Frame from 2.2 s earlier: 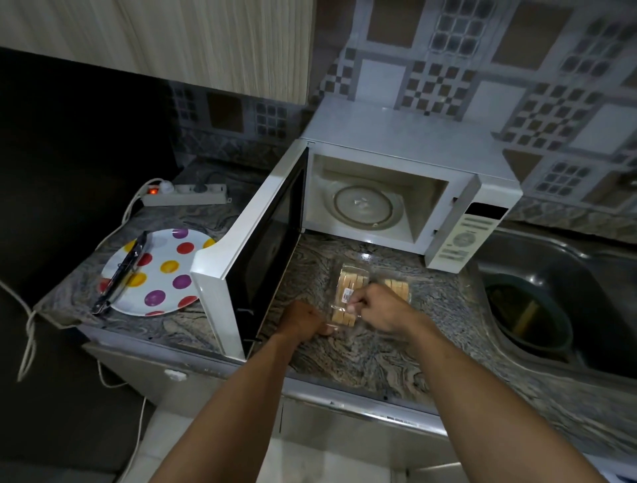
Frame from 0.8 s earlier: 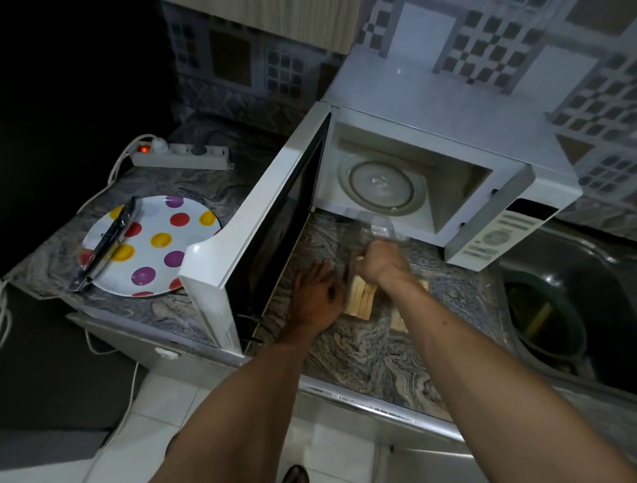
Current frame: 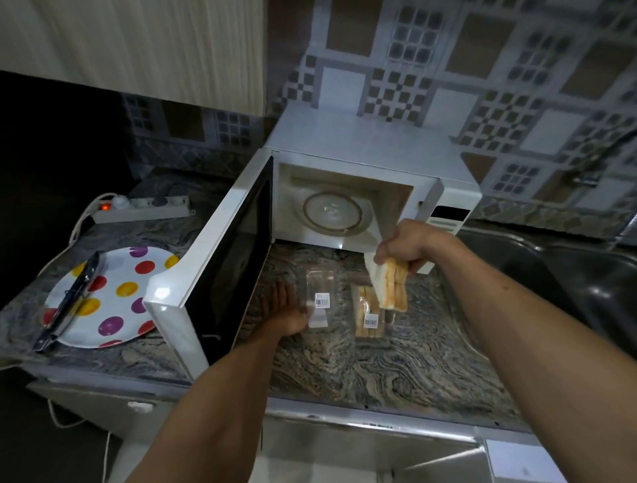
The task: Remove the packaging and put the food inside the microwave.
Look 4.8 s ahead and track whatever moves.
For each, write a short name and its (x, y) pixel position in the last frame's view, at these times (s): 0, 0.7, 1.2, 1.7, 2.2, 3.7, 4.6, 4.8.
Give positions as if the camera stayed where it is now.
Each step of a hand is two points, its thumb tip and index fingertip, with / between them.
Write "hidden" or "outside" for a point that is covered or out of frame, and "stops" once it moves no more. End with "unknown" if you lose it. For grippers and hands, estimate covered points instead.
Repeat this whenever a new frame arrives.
triangular sandwich: (390, 282) (352, 224) (350, 219) (348, 214) (351, 207) stops
left hand: (312, 306)/(288, 282) (316, 311)/(289, 284) (317, 310)/(290, 283) (318, 307)/(289, 282) (307, 298)/(289, 283) (309, 309)/(289, 321) (353, 361)/(349, 364) (354, 364)/(352, 367)
right hand: (375, 259)/(385, 258) (347, 200)/(355, 206) unknown

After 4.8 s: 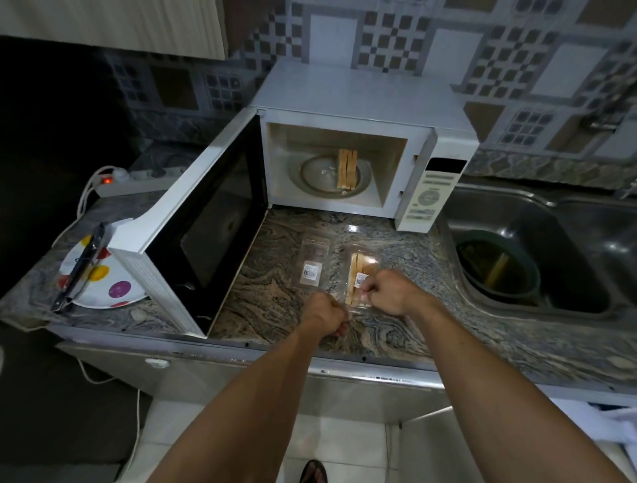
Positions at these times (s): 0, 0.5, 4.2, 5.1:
triangular sandwich: (361, 276) (361, 276) (329, 179) (326, 168)
left hand: (348, 319)/(346, 322) (353, 278)/(343, 282) (344, 283)/(314, 257) (324, 264)/(327, 269)
right hand: (363, 297)/(359, 300) (398, 205)/(391, 200) (314, 152)/(332, 140) (347, 270)/(367, 251)

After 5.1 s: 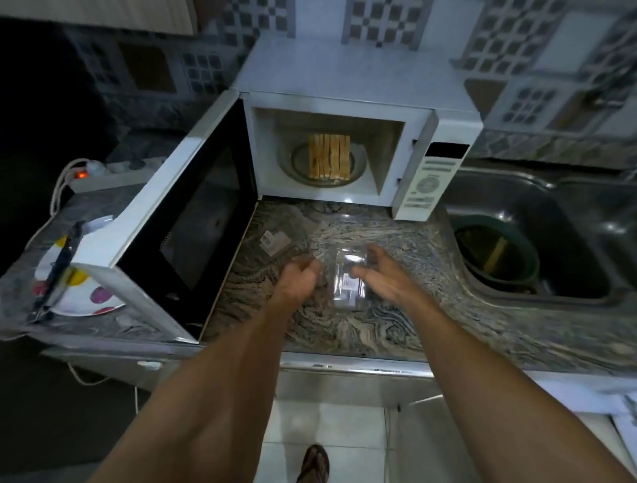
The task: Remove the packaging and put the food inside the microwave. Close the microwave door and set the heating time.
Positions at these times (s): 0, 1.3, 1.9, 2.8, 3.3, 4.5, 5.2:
clear plastic sandwich container: (281, 237) (281, 237) (291, 222) (305, 236) (328, 159) (316, 58) (314, 58)
clear plastic sandwich container: (349, 278) (341, 273) (341, 269) (355, 268) (389, 198) (376, 66) (376, 68)
left hand: (320, 261)/(323, 265) (335, 303)/(331, 308) (301, 229)/(272, 195) (315, 250)/(310, 235) (339, 174)/(331, 157) (335, 58)/(301, 54) (220, 93)/(215, 111)
right hand: (344, 266)/(364, 244) (348, 301)/(352, 294) (322, 259)/(364, 235) (328, 256)/(374, 241) (361, 188)/(402, 175) (355, 41)/(390, 63) (295, 93)/(312, 81)

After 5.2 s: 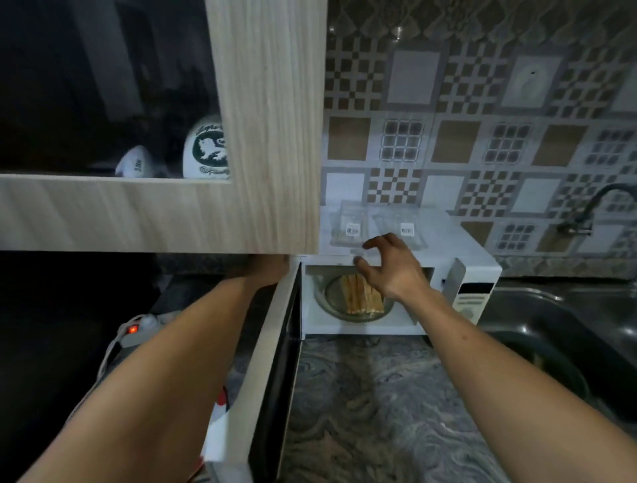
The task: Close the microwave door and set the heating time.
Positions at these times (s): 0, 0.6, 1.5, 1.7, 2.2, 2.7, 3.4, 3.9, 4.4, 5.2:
white microwave door: (267, 368) (275, 394) (368, 343) (380, 335) (379, 316) (379, 304) (370, 299) stops
left hand: (285, 257)/(280, 271) (280, 288)/(296, 265) (333, 295)/(325, 277) (336, 298)/(317, 259) (425, 338)/(412, 318) (460, 320)/(443, 327) (451, 309)/(430, 305) (449, 304)/(432, 300) stops
right hand: (357, 260)/(365, 247) (292, 345)/(284, 322) (426, 330)/(433, 290) (435, 319)/(445, 282) (439, 294)/(448, 260) (439, 283)/(447, 247) (433, 276)/(436, 243) (439, 273)/(441, 243) (467, 321)/(474, 316) (462, 316)/(471, 320)

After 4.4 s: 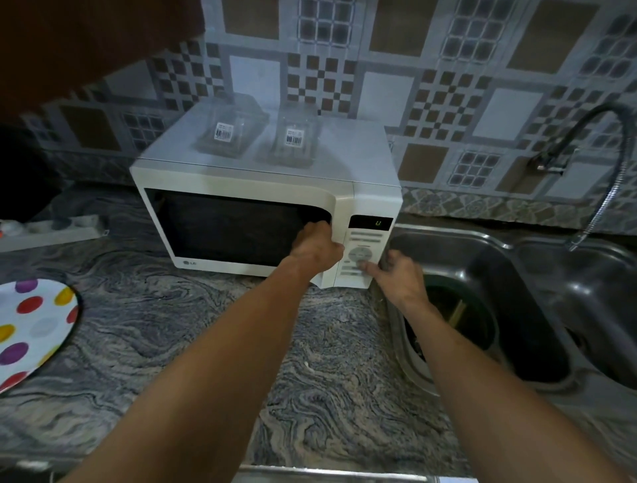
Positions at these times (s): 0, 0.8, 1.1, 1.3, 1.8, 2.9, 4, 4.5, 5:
left hand: (338, 244)/(328, 240) (337, 243)/(324, 240) (315, 290)/(305, 277) (249, 332)/(232, 307) (234, 342)/(220, 315) stops
right hand: (358, 263)/(375, 258) (359, 257)/(372, 262) (336, 310)/(358, 296) (308, 333)/(327, 311) (295, 351)/(313, 324) stops

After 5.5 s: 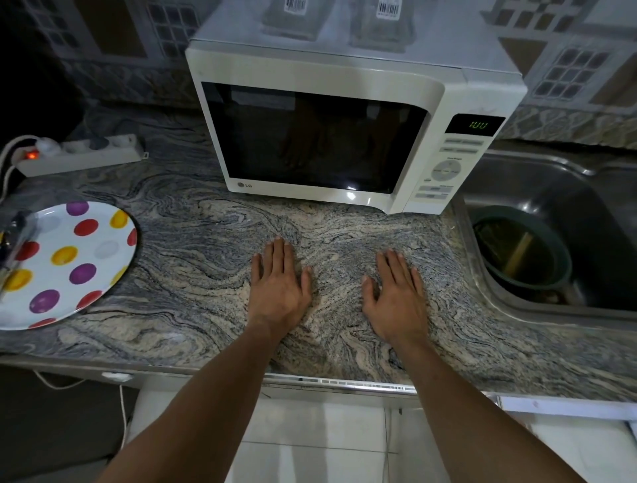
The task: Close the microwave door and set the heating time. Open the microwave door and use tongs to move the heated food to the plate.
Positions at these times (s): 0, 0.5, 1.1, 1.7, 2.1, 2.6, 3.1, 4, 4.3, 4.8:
white microwave door: (317, 135) (317, 135) (317, 135) (317, 135) (317, 135) (317, 135) (320, 138) (322, 143) (325, 148) (306, 180)
left hand: (306, 266)/(284, 241) (308, 266)/(286, 241) (331, 239)/(316, 235) (434, 157)/(413, 161) (432, 156)/(405, 154) (434, 156)/(406, 150) (436, 157)/(411, 152) (293, 110)/(295, 51) (288, 124)/(301, 66) (264, 135)/(284, 69)
right hand: (370, 276)/(384, 252) (370, 274)/(385, 250) (419, 227)/(441, 216) (433, 193)/(445, 202) (433, 192)/(444, 190) (460, 94)/(488, 25) (414, 94)/(439, 41) (411, 102)/(437, 40) (407, 110)/(431, 48) (378, 166)/(408, 92)

